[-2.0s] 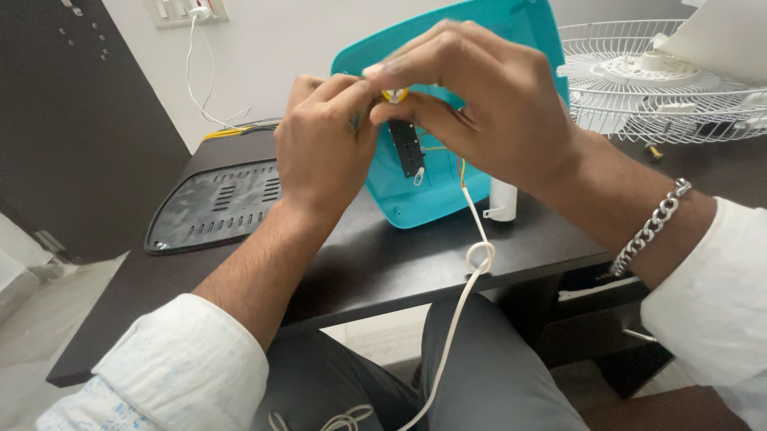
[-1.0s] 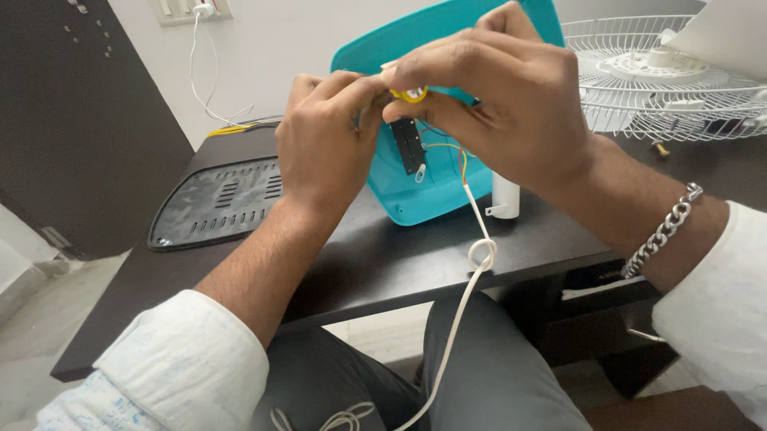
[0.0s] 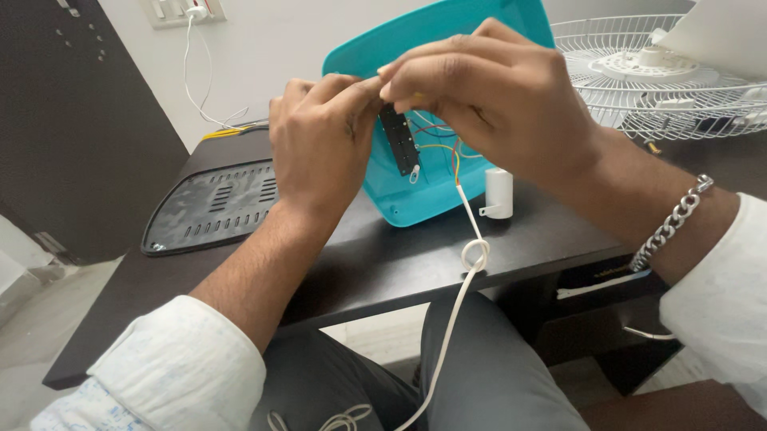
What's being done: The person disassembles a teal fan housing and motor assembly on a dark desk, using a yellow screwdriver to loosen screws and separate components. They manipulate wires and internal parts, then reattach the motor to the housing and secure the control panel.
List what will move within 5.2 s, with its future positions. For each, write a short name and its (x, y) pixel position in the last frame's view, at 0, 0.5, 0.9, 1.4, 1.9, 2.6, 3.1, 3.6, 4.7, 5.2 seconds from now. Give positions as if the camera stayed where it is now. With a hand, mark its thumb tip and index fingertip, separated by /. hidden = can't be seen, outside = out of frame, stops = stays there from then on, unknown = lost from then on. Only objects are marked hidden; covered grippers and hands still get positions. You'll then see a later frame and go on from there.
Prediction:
yellow screwdriver: (429, 108) (442, 114) (485, 90) (474, 94) (358, 107) (282, 221) (293, 243) (341, 151) (458, 125) (428, 179)
teal fan base housing: (439, 123) (446, 119) (437, 115) (431, 114) (431, 114) (431, 114) (431, 114) (431, 114) (431, 114) (448, 111)
left hand: (376, 97)/(385, 81) (391, 97)/(392, 78) (376, 91)/(352, 64) (332, 123)/(293, 99) (134, 227)/(136, 216) (178, 257)/(179, 247) (188, 258)/(176, 261) (200, 198)/(203, 204) (394, 171)/(365, 124) (376, 188)/(376, 159)
right hand: (404, 105)/(400, 96) (408, 141)/(428, 111) (457, 114)/(465, 95) (462, 109)/(466, 98) (356, 123)/(356, 114) (279, 238)/(266, 216) (295, 258)/(283, 233) (336, 172)/(352, 165) (432, 159)/(428, 159) (423, 191)/(426, 168)

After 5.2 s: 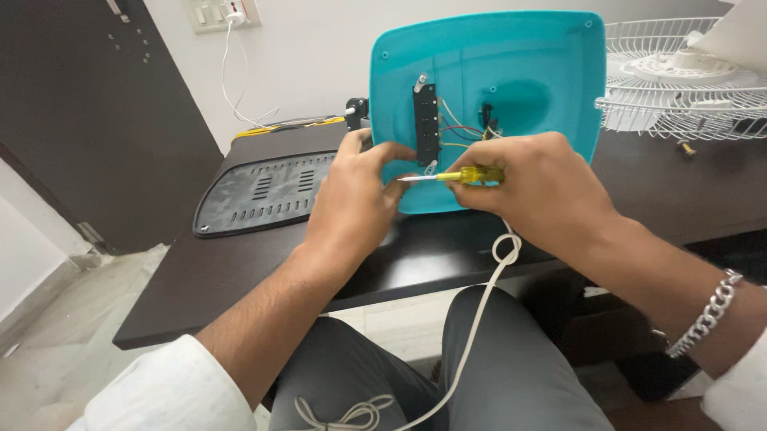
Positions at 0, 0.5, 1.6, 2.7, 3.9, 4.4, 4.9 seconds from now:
yellow screwdriver: (461, 176) (441, 172) (452, 155) (458, 155) (462, 156) (468, 152) (455, 165)
left hand: (409, 184)/(411, 156) (412, 185)/(409, 162) (415, 188)/(398, 150) (424, 188)/(389, 147) (439, 186)/(432, 164) (442, 181)/(440, 161) (439, 181)/(438, 156)
right hand: (456, 188)/(459, 165) (441, 192)/(448, 163) (442, 178)/(448, 176) (444, 173)/(464, 154) (446, 172)/(464, 161) (452, 168)/(465, 146) (447, 177)/(450, 154)

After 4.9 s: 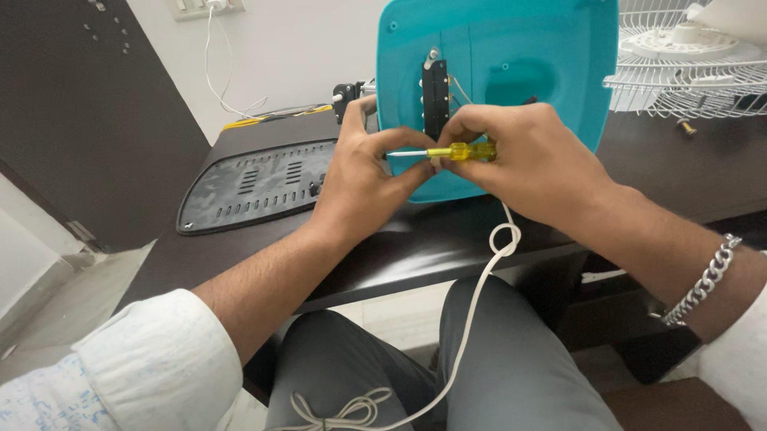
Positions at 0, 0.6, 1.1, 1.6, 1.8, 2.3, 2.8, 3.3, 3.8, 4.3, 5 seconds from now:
yellow screwdriver: (452, 152) (455, 150) (464, 156) (477, 165) (486, 159) (510, 117) (514, 151) (509, 168) (500, 170) (490, 171) (480, 165)
right hand: (443, 165)/(446, 142) (455, 163)/(451, 141) (462, 164)/(455, 144) (457, 169)/(463, 144) (467, 175)/(471, 140) (525, 122)/(514, 116) (511, 170)/(511, 141) (489, 179)/(508, 157) (465, 177)/(497, 159) (456, 181)/(494, 162) (446, 183)/(475, 135)

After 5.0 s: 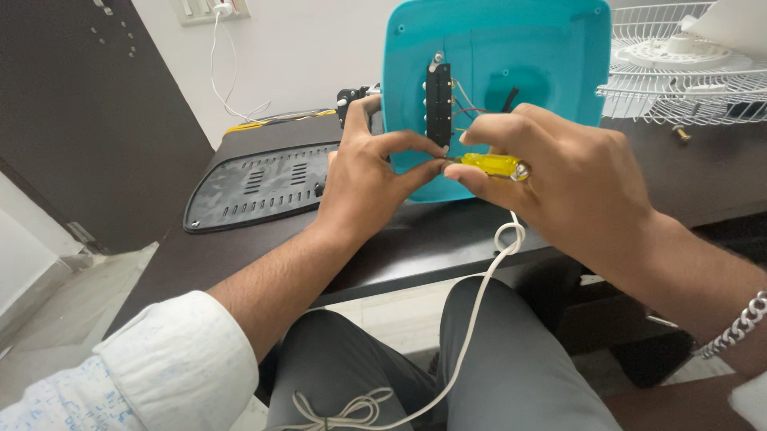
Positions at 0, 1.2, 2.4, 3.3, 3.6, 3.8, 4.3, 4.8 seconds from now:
yellow screwdriver: (485, 164) (459, 164) hidden hidden hidden (447, 207) (477, 181) (452, 183)
right hand: (452, 182)/(481, 135) (467, 183)/(449, 156) (440, 205)/(418, 186) (458, 176)/(439, 159) (473, 190)/(443, 183) (445, 203)/(433, 196) (479, 193)/(454, 171) (452, 201)/(430, 203)

